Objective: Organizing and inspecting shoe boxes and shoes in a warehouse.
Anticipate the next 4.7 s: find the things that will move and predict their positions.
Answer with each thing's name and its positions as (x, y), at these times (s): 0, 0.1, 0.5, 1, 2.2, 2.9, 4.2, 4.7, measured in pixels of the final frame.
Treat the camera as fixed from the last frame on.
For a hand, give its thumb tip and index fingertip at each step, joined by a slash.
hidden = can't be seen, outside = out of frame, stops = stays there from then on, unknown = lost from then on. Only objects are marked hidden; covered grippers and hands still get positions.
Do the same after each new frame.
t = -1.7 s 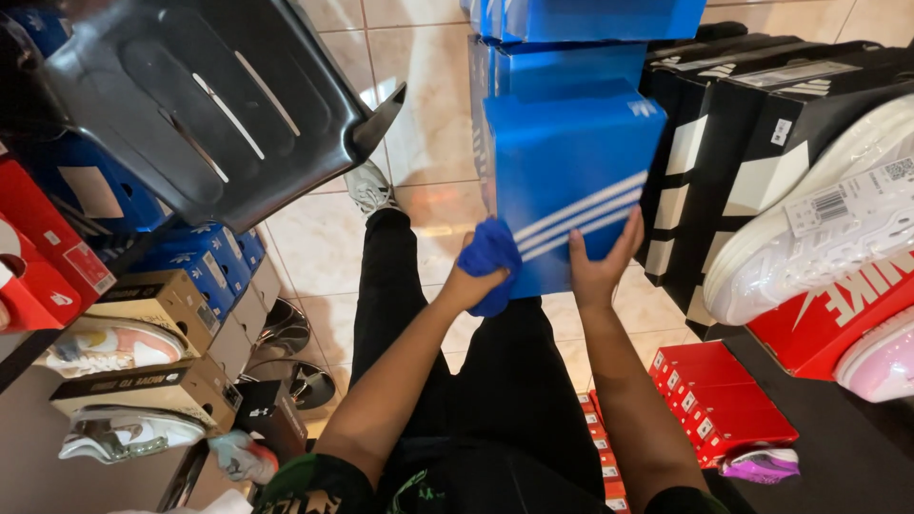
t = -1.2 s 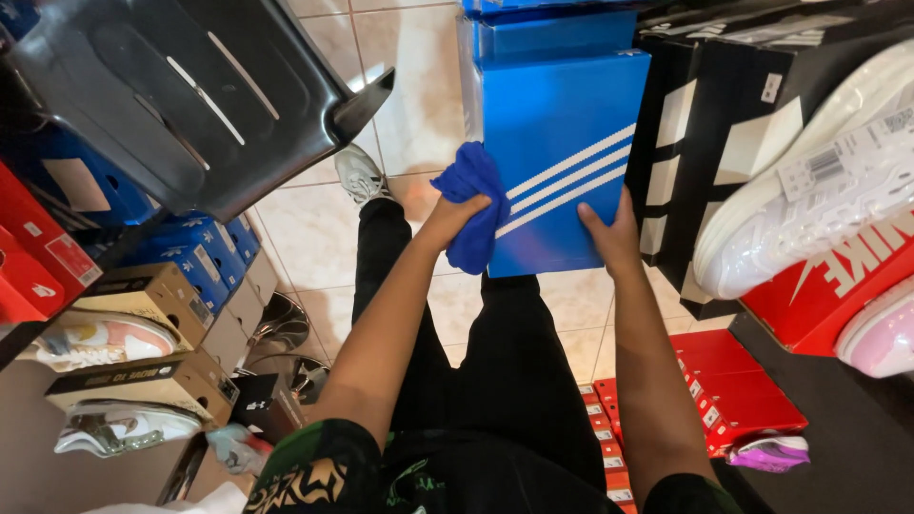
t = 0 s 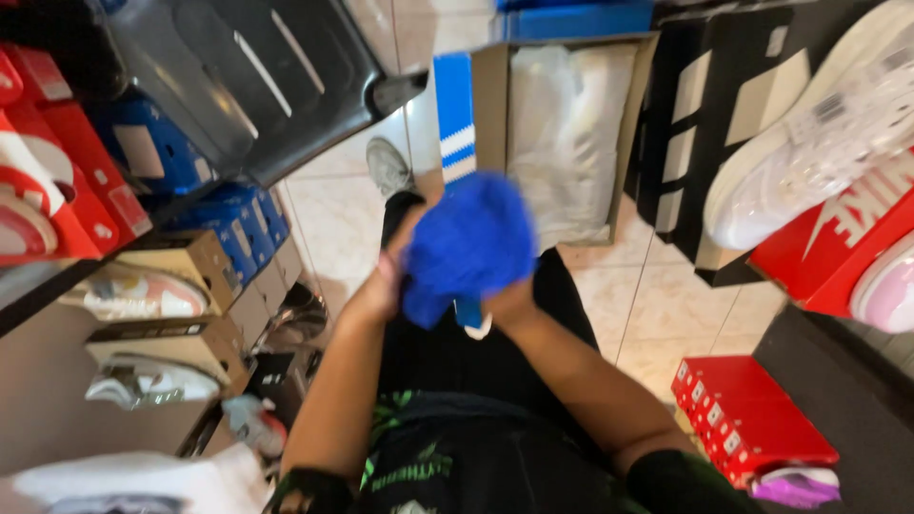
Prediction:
blue cleaning cloth: (468, 246) (489, 223) (473, 86) (439, 136) (608, 287) (547, 423) (671, 474) (667, 359)
blue Adidas shoe box: (550, 146) (546, 148) (535, 148) (533, 145) (576, 143) (535, 310) outside (753, 368)
left hand: (376, 249)/(436, 203) (365, 217)/(400, 157) (414, 175)/(387, 134) (414, 174)/(385, 135) (538, 150)/(500, 124) (462, 299)/(453, 206) (797, 496)/(811, 463) (715, 332)/(734, 322)
right hand: (444, 291)/(504, 193) (459, 255)/(516, 181) (463, 136)/(460, 85) (424, 179)/(432, 150) (593, 239)/(590, 238) (570, 393)/(564, 343) (715, 484)/(698, 460) (683, 367)/(683, 359)

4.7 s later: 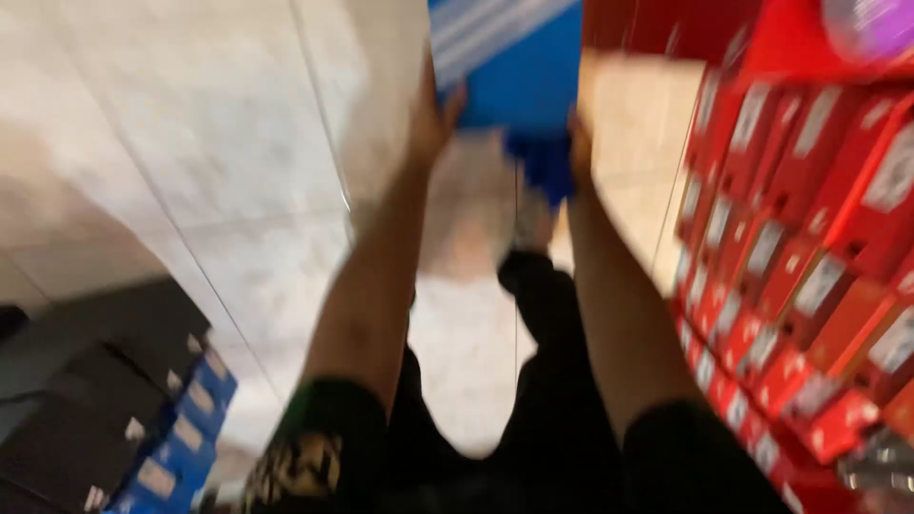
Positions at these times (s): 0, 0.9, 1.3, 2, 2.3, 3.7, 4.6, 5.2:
blue cleaning cloth: (543, 163) (555, 115) (543, 180) outside outside outside outside (40, 489)
blue Adidas shoe box: (506, 43) (540, 29) (517, 44) (517, 44) (517, 44) hidden hidden hidden
left hand: (463, 88)/(432, 46) (501, 45)/(468, 11) (483, 143)/(477, 128) outside outside outside outside outside
right hand: (575, 115)/(559, 111) (595, 64)/(574, 52) (559, 141)/(545, 132) outside outside outside outside outside/(12, 470)

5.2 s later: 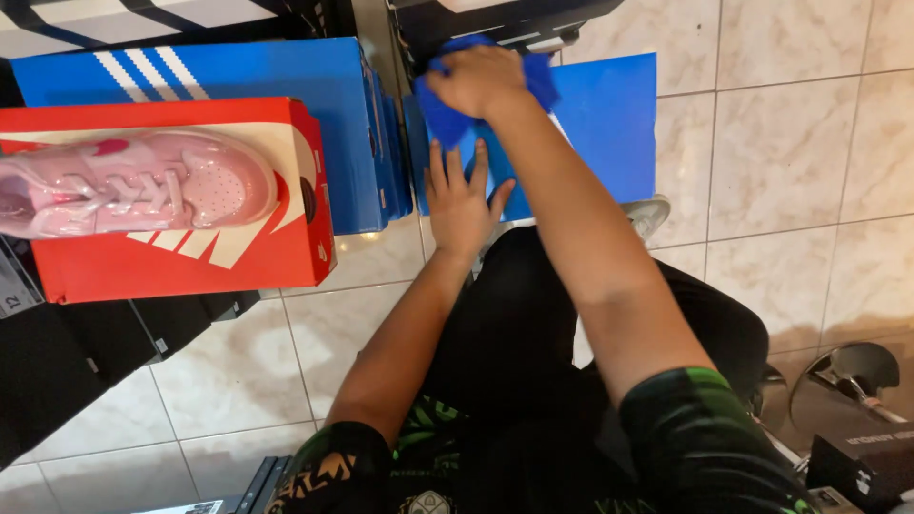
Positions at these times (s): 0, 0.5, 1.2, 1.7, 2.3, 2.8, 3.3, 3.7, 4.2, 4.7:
blue cleaning cloth: (478, 89) (632, 74) (632, 236) (523, 204) (523, 169) (455, 182) (505, 242) (602, 329) (517, 261) (539, 277)
blue Adidas shoe box: (550, 137) (550, 137) (550, 137) (550, 137) (550, 137) (558, 136) (585, 200) (608, 202) (585, 189) (585, 182)
left hand: (513, 178)/(481, 143) (507, 170)/(474, 136) (509, 159)/(476, 126) (529, 242)/(536, 232) (545, 211)/(553, 206) (465, 187)/(451, 166) (522, 247)/(503, 198) (582, 343)/(598, 275) (522, 358)/(526, 348) (519, 345)/(527, 328)
right hand: (430, 77)/(445, 64) (594, 78)/(605, 35) (649, 202)/(647, 201) (629, 147)/(649, 113) (620, 131)/(658, 90) (644, 134)/(709, 87) (718, 227)/(707, 225) (605, 333)/(602, 280) (539, 299)/(509, 281) (599, 299)/(570, 289)

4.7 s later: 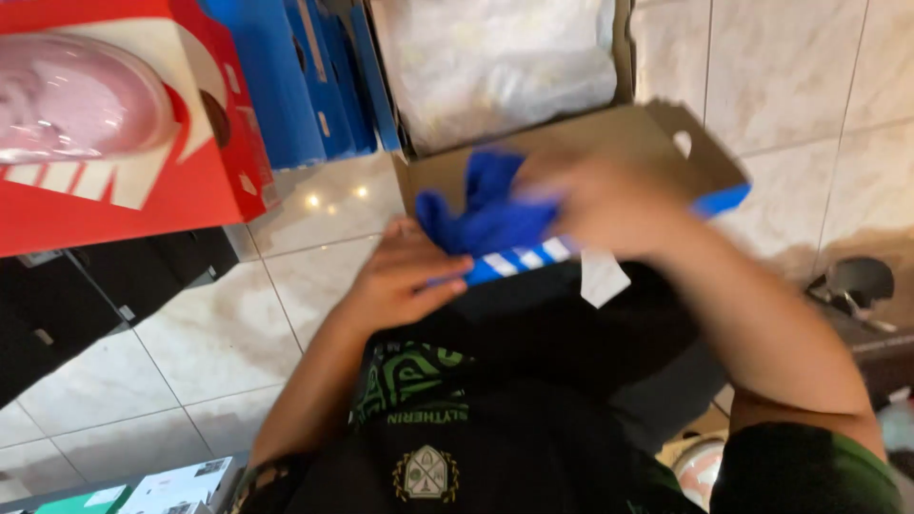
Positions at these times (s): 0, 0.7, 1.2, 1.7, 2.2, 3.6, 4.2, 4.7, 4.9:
blue cleaning cloth: (486, 211) (630, 92) (630, 152) (716, 188) outside outside outside outside outside
blue Adidas shoe box: (514, 93) (486, 52) (538, 35) (746, 16) outside outside outside outside outside
left hand: (465, 286)/(469, 267) (415, 88)/(356, 40) (474, 73)/(401, 19) outside outside outside outside outside outside
right hand: (551, 230)/(520, 221) (626, 36)/(624, 45) (649, 106)/(637, 98) (800, 130)/(741, 137) outside outside outside outside outside

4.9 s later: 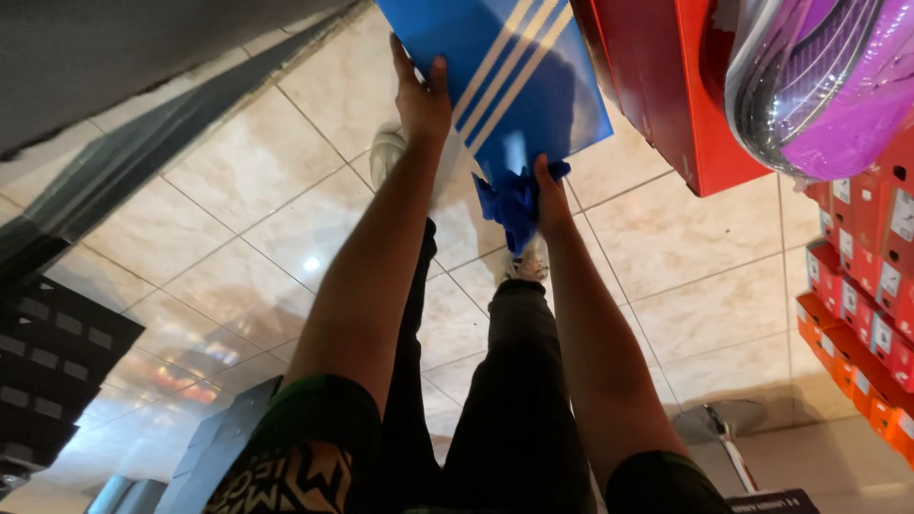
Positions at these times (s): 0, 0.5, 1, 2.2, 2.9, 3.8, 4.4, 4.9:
blue cleaning cloth: (511, 204) (570, 240) outside outside outside (376, 466) (381, 478) (339, 457)
blue Adidas shoe box: (507, 71) (521, 94) (521, 94) (521, 94) hidden hidden hidden hidden
left hand: (440, 61)/(388, 40) (471, 147)/(469, 136) (559, 496)/(555, 455) outside (400, 503)/(396, 494) (375, 472)/(350, 473) (376, 469)/(351, 464) (374, 484)/(352, 473)
right hand: (545, 159)/(530, 156) (583, 210)/(579, 205) outside/(550, 507) outside outside (394, 475)/(376, 467) (389, 475)/(377, 483) (335, 461)/(333, 449)

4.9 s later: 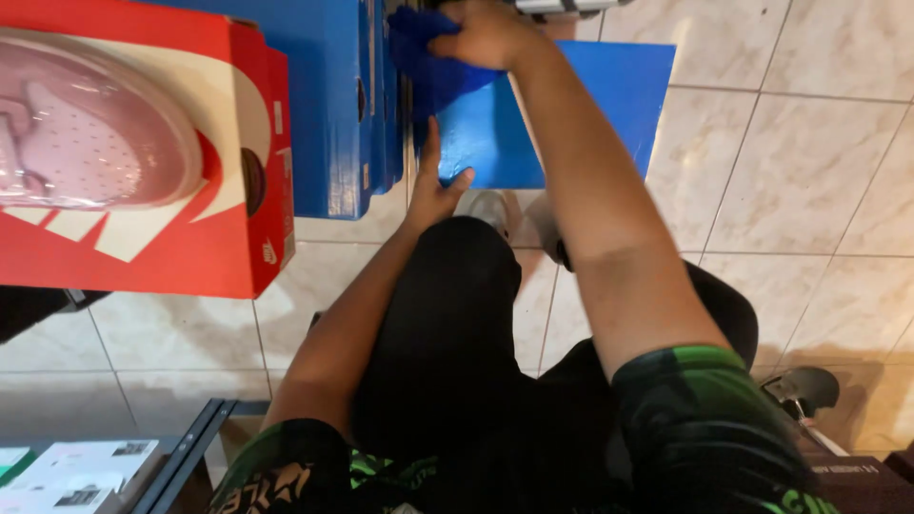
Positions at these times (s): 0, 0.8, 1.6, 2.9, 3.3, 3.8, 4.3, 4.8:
blue cleaning cloth: (436, 60) (516, 135) (631, 199) (446, 108) (498, 119) (631, 227) (589, 225) (459, 177)
blue Adidas shoe box: (543, 114) (543, 114) (543, 114) (552, 97) (592, 117) (568, 164) (589, 170) (566, 148)
left hand: (472, 173)/(433, 122) (461, 158)/(431, 107) (470, 155)/(437, 107) (426, 132)/(422, 126) (453, 151)/(453, 129) (573, 210)/(576, 167) (566, 264)/(546, 220) (548, 264)/(532, 235)
right hand: (435, 48)/(443, 24) (523, 193)/(514, 150) (652, 200)/(622, 180) (615, 124)/(667, 81) (709, 133)/(727, 106) (653, 272)/(648, 214) (608, 235)/(600, 197) (507, 216)/(461, 185)

